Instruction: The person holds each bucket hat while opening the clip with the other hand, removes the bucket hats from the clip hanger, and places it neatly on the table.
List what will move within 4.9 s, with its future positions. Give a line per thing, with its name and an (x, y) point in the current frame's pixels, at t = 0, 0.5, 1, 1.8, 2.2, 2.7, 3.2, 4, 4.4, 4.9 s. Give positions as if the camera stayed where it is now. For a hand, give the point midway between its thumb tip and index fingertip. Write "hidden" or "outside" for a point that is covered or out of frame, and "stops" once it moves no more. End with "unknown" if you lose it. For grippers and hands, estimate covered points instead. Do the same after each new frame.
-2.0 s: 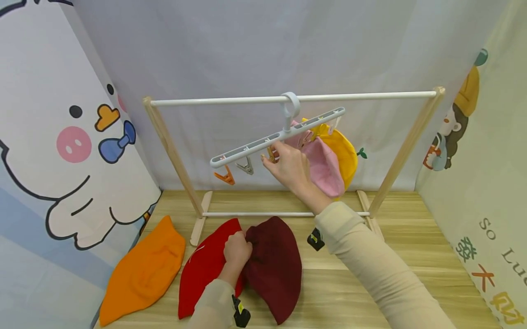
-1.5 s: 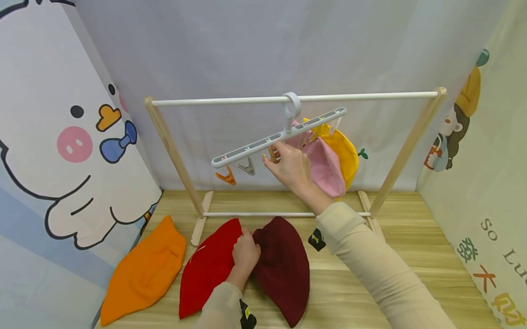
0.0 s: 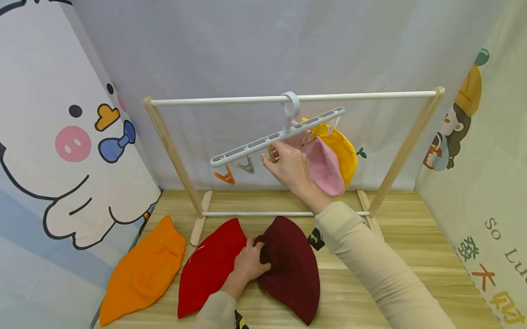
left hand: (264, 248) (263, 251) (263, 251) (263, 250) (261, 248) (258, 246) (256, 238) (254, 228) stops

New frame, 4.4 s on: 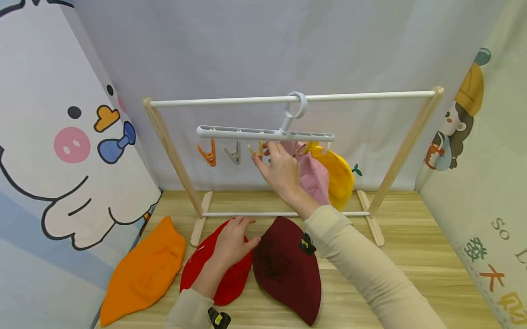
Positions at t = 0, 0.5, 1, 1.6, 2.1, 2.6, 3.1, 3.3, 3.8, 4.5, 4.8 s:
left hand: (255, 226) (254, 225) (254, 224) (257, 221) (259, 218) (261, 215) (266, 211) (268, 210) (270, 207) (275, 204) (279, 201)
right hand: (256, 154) (257, 156) (260, 156) (279, 158) (289, 164) (298, 168) (313, 175) stops

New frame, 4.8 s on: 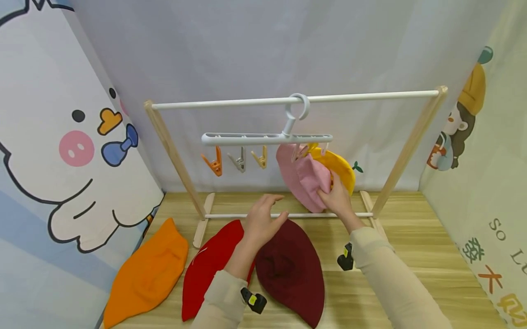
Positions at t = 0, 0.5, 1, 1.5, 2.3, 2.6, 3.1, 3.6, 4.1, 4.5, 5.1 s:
pink bucket hat: (306, 177) (306, 178) (307, 179) (317, 178) (331, 184) (336, 186) (341, 193) (340, 201) (347, 205) (354, 207) (374, 211)
left hand: (281, 202) (284, 201) (285, 202) (286, 203) (288, 202) (291, 199) (299, 192) (304, 184) (309, 178) (313, 173) (318, 170)
right hand: (317, 178) (318, 179) (319, 178) (326, 175) (331, 175) (333, 179) (337, 184) (337, 188) (342, 188) (345, 189) (347, 195)

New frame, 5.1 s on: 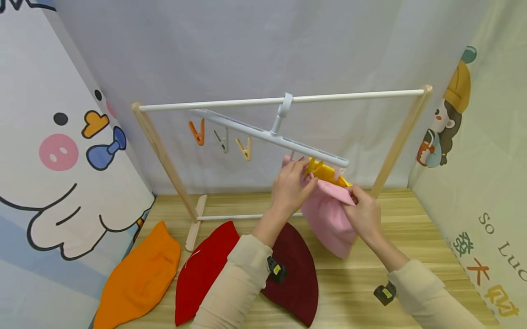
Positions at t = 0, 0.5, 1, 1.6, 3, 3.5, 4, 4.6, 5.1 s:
pink bucket hat: (329, 212) (329, 218) (327, 223) (320, 231) (322, 235) (323, 237) (326, 239) (332, 242) (335, 247)
right hand: (336, 194) (334, 197) (330, 200) (320, 210) (323, 215) (328, 215) (331, 216) (338, 217) (340, 222)

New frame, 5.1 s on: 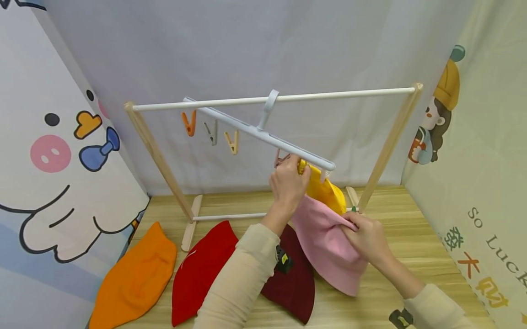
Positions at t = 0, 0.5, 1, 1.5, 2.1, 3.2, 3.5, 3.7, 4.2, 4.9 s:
pink bucket hat: (329, 243) (331, 250) (334, 253) (340, 252) (342, 253) (345, 254) (348, 260) (348, 261) stops
right hand: (333, 219) (333, 224) (336, 223) (342, 220) (345, 221) (352, 227) (354, 234) stops

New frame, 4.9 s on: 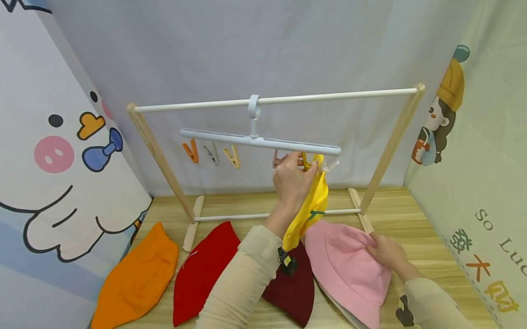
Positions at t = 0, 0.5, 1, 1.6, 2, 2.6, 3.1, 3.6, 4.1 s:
right hand: (359, 238) (361, 234) (360, 225) (359, 217) (354, 212) (335, 210) (324, 212) (313, 211) (310, 204)

